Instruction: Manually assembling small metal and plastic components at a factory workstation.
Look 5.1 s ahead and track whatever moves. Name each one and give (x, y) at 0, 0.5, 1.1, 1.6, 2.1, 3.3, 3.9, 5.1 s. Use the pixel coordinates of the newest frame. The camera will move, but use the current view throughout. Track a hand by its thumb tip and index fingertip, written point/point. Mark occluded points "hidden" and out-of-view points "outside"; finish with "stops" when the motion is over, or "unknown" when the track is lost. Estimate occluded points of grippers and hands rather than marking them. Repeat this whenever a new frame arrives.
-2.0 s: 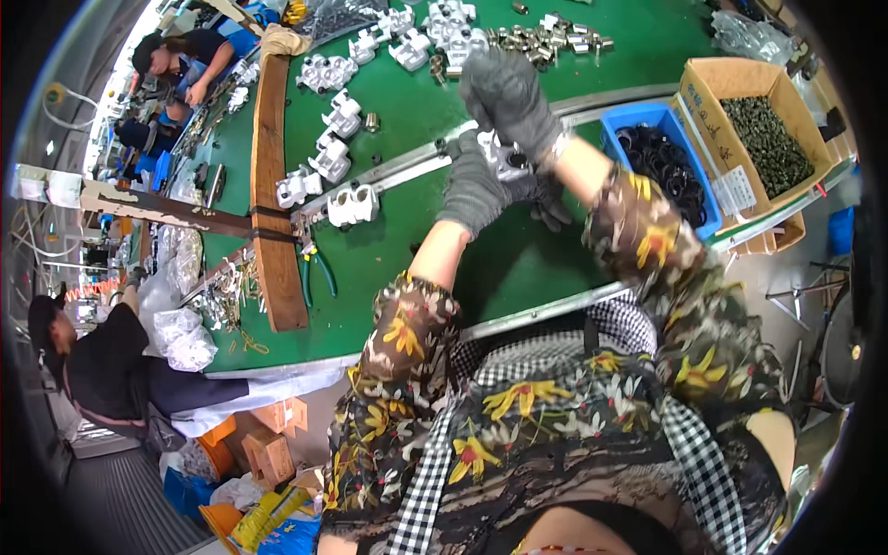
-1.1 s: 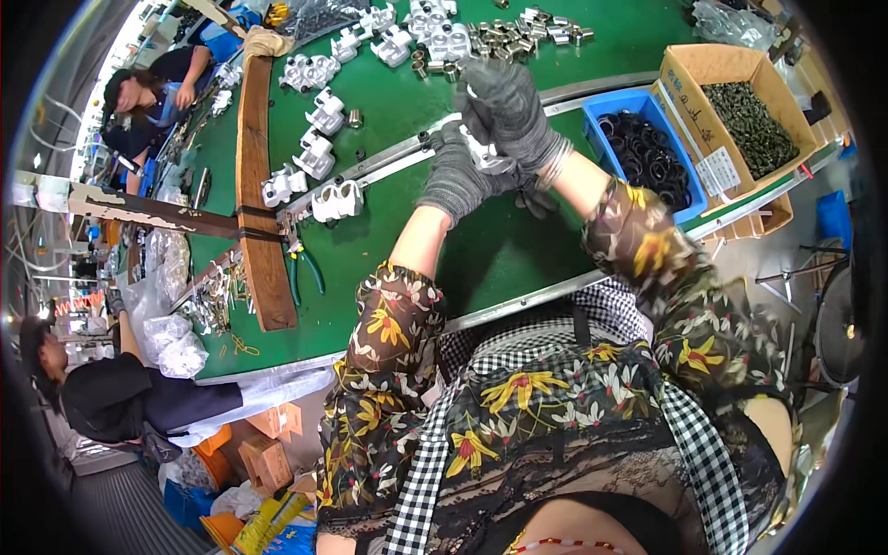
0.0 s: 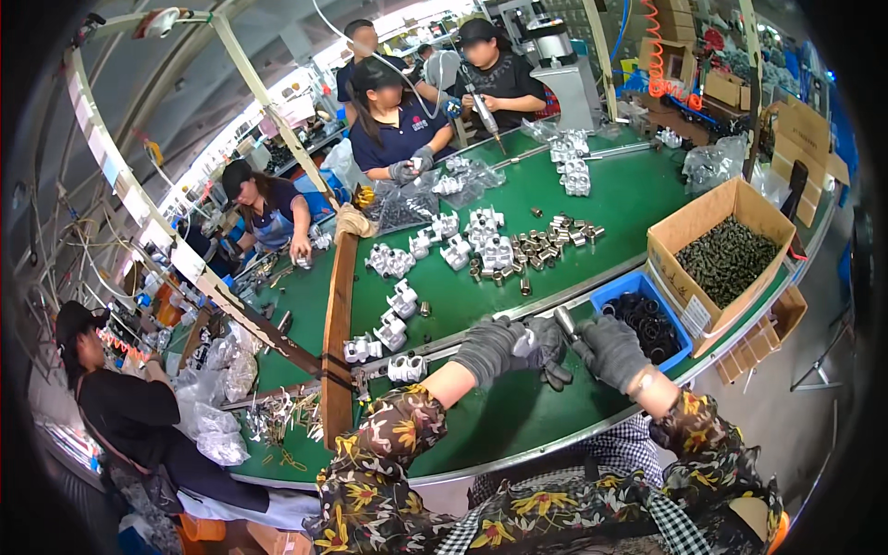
silver twin-bore caliper body: (524, 341) (502, 316) (474, 318) (496, 350) (486, 349) (516, 297) (524, 339) (484, 350)
left hand: (518, 363)/(521, 332) (488, 285)/(493, 295) (434, 291)/(473, 289) (469, 333)/(475, 330) (469, 330)/(472, 333) (521, 275)/(525, 274) (518, 334)/(529, 319) (506, 359)/(485, 348)
right hand: (579, 346)/(582, 334) (575, 389)/(575, 380) (525, 344)/(521, 331) (713, 237)/(713, 230) (718, 257)/(716, 248) (714, 209)/(717, 202) (561, 324)/(560, 307) (514, 345)/(516, 332)

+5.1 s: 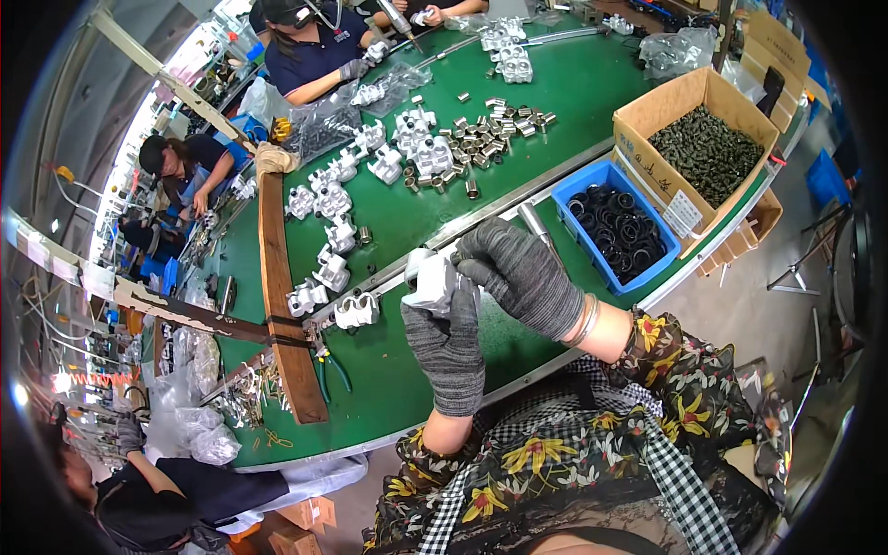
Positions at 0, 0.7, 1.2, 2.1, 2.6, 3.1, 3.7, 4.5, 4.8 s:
silver twin-bore caliper body: (431, 282) (437, 278) (422, 276) (420, 261) (417, 256) (230, 263) (244, 297) stops
silver twin-bore caliper body: (332, 272) (332, 272) (332, 272) (332, 272) (332, 272) (332, 272) (342, 274) (522, 266) (540, 307)
left hand: (462, 289)/(434, 277) (472, 294)/(432, 277) (451, 292)/(414, 278) (448, 276)/(422, 259) (445, 278)/(415, 257) (233, 260)/(236, 259) (355, 271)/(331, 251) (518, 317)/(537, 281) (492, 283)/(535, 288)
right hand: (469, 268)/(469, 251) (466, 254)/(471, 240) (457, 254)/(440, 232) (455, 254)/(469, 245) (461, 239)/(474, 267) (532, 340)/(547, 344) (540, 346)/(553, 351) (543, 229)/(508, 238) (530, 292)/(516, 276)

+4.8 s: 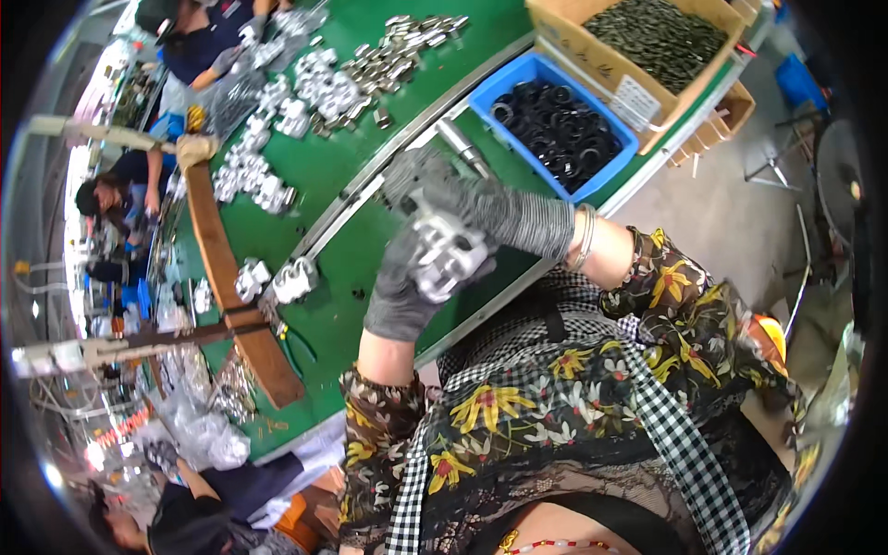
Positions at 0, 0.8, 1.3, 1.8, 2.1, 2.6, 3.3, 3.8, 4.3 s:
silver twin-bore caliper body: (447, 253) (416, 241) (354, 204) (343, 213) (348, 201) (351, 200) (361, 219) (392, 236) (387, 259)
left hand: (393, 229)/(459, 217) (383, 238)/(428, 204) (380, 166)/(408, 152) (402, 180)/(405, 159) (389, 183)/(385, 168) (383, 177)/(378, 168) (429, 198)/(396, 179) (466, 239)/(395, 215) (454, 252)/(402, 232)
right hand: (442, 230)/(429, 210) (582, 107)/(582, 105) (443, 124)/(446, 114) (396, 186)/(400, 164) (400, 202)/(405, 183) (397, 194)/(400, 168) (423, 186)/(428, 163) (438, 217)/(419, 191) (430, 241)/(418, 214)

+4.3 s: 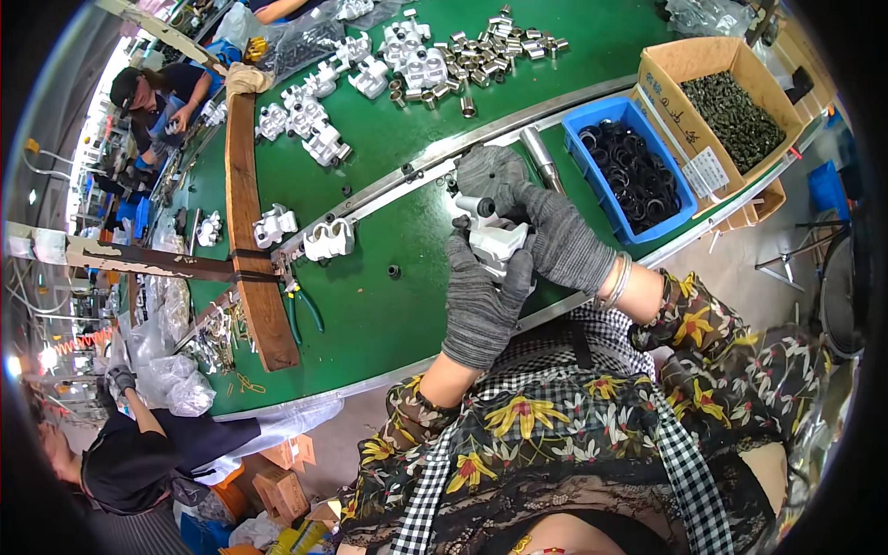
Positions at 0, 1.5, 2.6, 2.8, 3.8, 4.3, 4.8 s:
silver twin-bore caliper body: (494, 240) (503, 231) (469, 180) (464, 178) (479, 174) (474, 175) (521, 185)
left hand: (529, 255)/(478, 220) (471, 204)/(521, 212) (490, 197)/(468, 174) (483, 192)/(472, 178) (499, 179)/(467, 144) (489, 160)/(463, 130) (547, 222)/(498, 183)
right hand: (501, 238)/(495, 208) (609, 135)/(609, 128) (508, 223)/(521, 208) (507, 226)/(520, 212) (497, 206)/(521, 156) (488, 194)/(506, 159) (531, 197)/(520, 162)

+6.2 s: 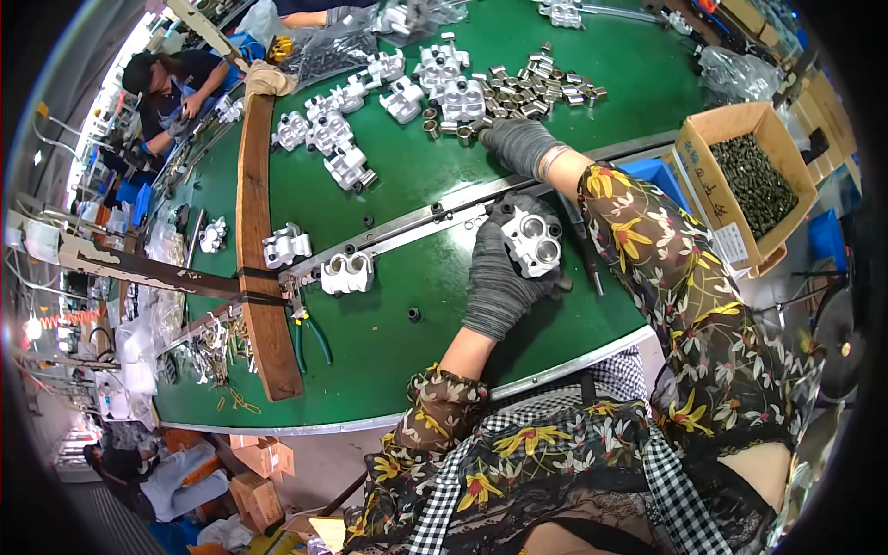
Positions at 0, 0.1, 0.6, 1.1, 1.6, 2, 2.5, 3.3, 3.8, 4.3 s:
silver twin-bore caliper body: (531, 240) (532, 244) (537, 244) (541, 250) (513, 228) (508, 230) (507, 225) (499, 219) (518, 214) (521, 223)
tapered steel punch: (586, 247) (586, 247) (586, 247) (586, 247) (586, 247) (586, 247) (586, 247) (575, 254) (587, 165) hidden
left hand: (560, 270)/(523, 217) (564, 270)/(522, 217) (545, 248)/(527, 215) (531, 227)/(539, 228) (491, 208)/(508, 209) (530, 251)/(509, 210) (532, 260)/(513, 204) (515, 250)/(493, 201) (534, 249)/(508, 199) (537, 252)/(526, 202)
right hand: (495, 147)/(484, 136) (492, 147)/(490, 145) (474, 133)/(465, 121) (485, 149)/(477, 142) (539, 215)/(523, 209) (556, 243)/(530, 235) (554, 237)/(539, 233) (537, 187)/(538, 176) (657, 68)/(625, 78) (517, 147)/(509, 168)

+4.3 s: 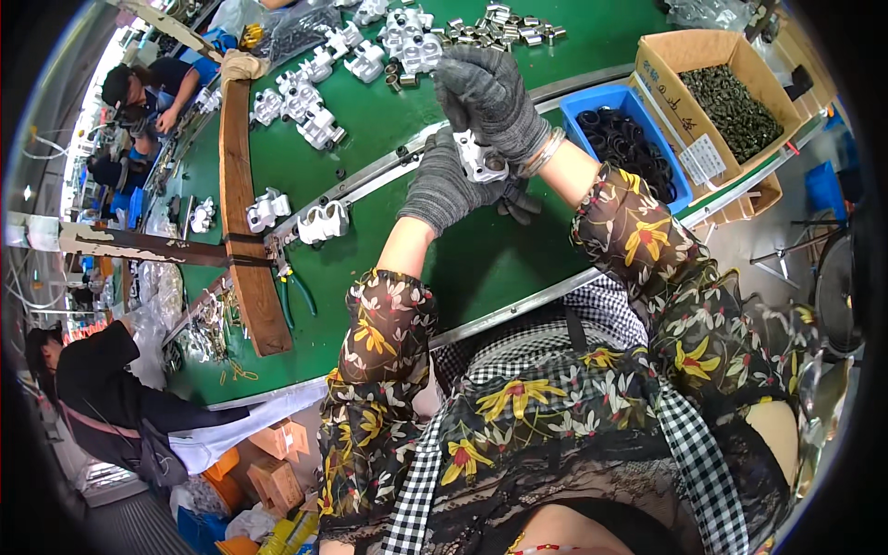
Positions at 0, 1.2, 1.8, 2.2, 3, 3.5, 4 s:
silver twin-bore caliper body: (481, 157) (470, 155) (472, 164) (480, 169) (451, 152) (466, 176) (463, 178)
tapered steel punch: hidden (485, 146) (554, 180) (554, 139) stops
left hand: (502, 184)/(484, 136) (495, 196)/(463, 139) (459, 193)/(462, 130) (470, 196)/(478, 170) (458, 162)/(440, 141) (495, 198)/(462, 174) (495, 207)/(459, 177)
right hand: (439, 67)/(441, 92) (471, 56)/(468, 97) (487, 85)/(503, 83) (543, 152)/(547, 137) (702, 83)/(697, 78) (708, 92)/(704, 87) (685, 91)/(683, 75)

